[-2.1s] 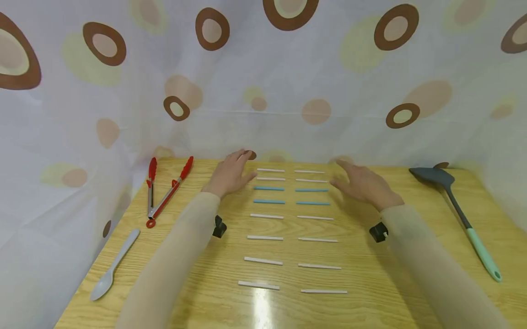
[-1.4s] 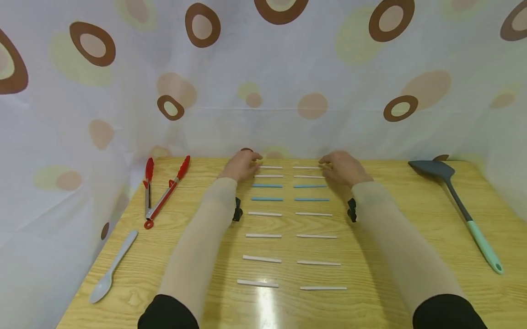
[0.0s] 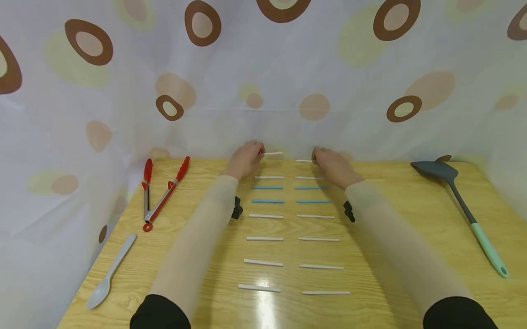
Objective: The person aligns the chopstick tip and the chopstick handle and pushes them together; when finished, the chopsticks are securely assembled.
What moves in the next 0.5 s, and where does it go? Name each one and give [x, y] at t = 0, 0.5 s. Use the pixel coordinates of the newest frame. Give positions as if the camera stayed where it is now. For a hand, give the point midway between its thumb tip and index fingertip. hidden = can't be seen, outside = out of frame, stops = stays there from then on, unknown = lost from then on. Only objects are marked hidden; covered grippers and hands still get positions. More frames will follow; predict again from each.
white chopstick tip: [307, 161] [317, 150]
right hand: [320, 163] [330, 153]

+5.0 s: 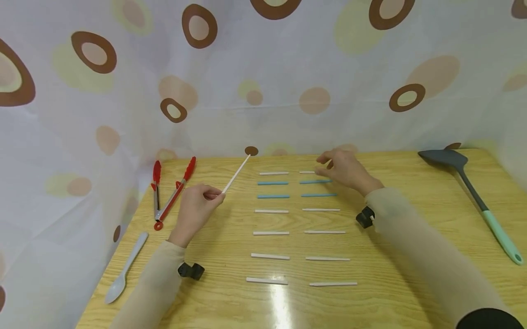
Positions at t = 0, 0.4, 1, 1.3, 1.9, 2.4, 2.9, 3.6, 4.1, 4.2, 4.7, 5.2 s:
white chopstick handle: [227, 186] [215, 192] [208, 196] [206, 197] [207, 197] hidden hidden [192, 200] stops
white chopstick tip: [242, 165] [225, 173] [215, 179] [212, 178] stops
white chopstick handle: [274, 174] [274, 174] [274, 174] [274, 174] [274, 174] [274, 174] [274, 174] [273, 173] [271, 168] [270, 164] [263, 152] [265, 147]
white chopstick tip: [309, 172] [309, 172] [309, 172] [309, 172] [314, 171] [310, 172] [308, 171] [306, 172] [308, 170] [309, 167] [309, 154] [302, 151]
left hand: [232, 193] [220, 198] [212, 202] [210, 204] [210, 205] [222, 191] [257, 176] [277, 173] [273, 170] [272, 166] [267, 153] [265, 150]
right hand: [320, 167] [321, 169] [323, 171] [323, 172] [323, 171] [323, 171] [322, 171] [321, 172] [322, 170] [324, 167] [327, 155] [324, 151]

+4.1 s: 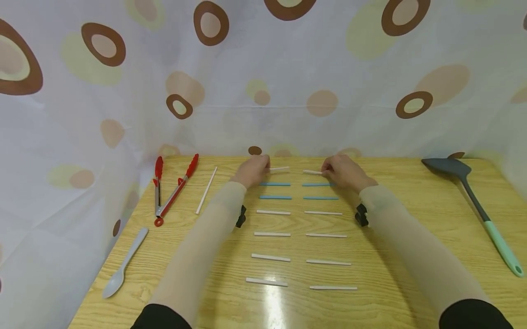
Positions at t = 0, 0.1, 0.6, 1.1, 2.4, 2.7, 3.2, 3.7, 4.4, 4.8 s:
white chopstick handle: [277, 169] [276, 165] [271, 153] [275, 148] [283, 152] [284, 156] [283, 159] stops
white chopstick tip: [315, 173] [316, 170] [319, 156] [316, 152] [322, 152] [322, 155] [321, 158] stops
left hand: [276, 170] [275, 167] [272, 154] [271, 150] [279, 155] [280, 159] [281, 161] [279, 162] [278, 161] [280, 166]
right hand: [326, 173] [328, 170] [331, 158] [330, 154] [338, 156] [336, 159] [336, 162] [332, 163] [331, 162] [327, 163]

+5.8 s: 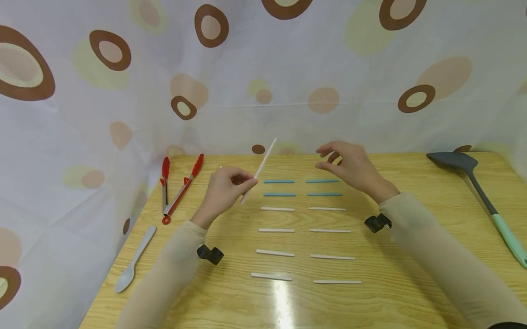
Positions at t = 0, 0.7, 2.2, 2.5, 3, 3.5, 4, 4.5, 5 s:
white chopstick handle: [252, 184] [229, 203] [216, 201] [215, 201] [218, 195] stops
white chopstick tip: [268, 154] [238, 176] [227, 176] stops
left hand: [263, 181] [241, 197] [231, 195] [231, 194] [244, 186] [278, 180] [285, 181] [282, 182] [280, 176]
right hand: [321, 160] [328, 178] stops

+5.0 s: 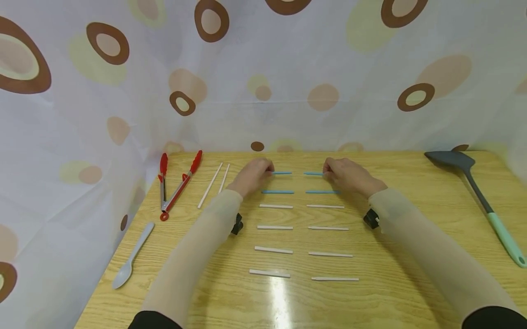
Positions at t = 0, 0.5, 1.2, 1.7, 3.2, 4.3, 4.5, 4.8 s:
blue chopstick handle: [278, 173] [274, 168] [275, 164] [275, 160] [282, 163] stops
blue chopstick tip: [316, 174] [318, 173] [319, 166] [317, 161] [314, 160] [316, 161] [315, 159] [312, 160]
left hand: [279, 174] [276, 170] [277, 165] [279, 163] [284, 163] [286, 165] [286, 164] [284, 168]
right hand: [328, 174] [330, 173] [332, 166] [332, 160] [330, 163] [331, 163] [332, 162] [326, 163]

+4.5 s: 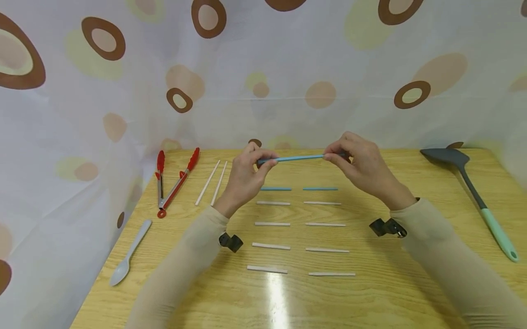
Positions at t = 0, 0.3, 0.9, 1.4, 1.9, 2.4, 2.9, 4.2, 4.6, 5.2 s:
blue chopstick handle: [281, 160] [281, 162] [267, 162] [242, 175] [234, 187] [229, 194] [228, 194] [227, 189] stops
blue chopstick tip: [313, 156] [309, 158] [287, 141] [254, 153] [240, 172] [234, 172] stops
blue chopstick tip: [320, 189] [320, 189] [320, 189] [320, 189] [320, 189] [320, 189] [320, 189] [314, 191] [313, 190] [310, 181]
left hand: [284, 161] [282, 165] [270, 169] [249, 179] [238, 194] [238, 195] [236, 195] [277, 188] [280, 189] [273, 181]
right hand: [330, 159] [323, 160] [327, 154] [324, 181] [325, 186] [325, 189] [326, 190] [325, 189] [324, 189] [323, 180]

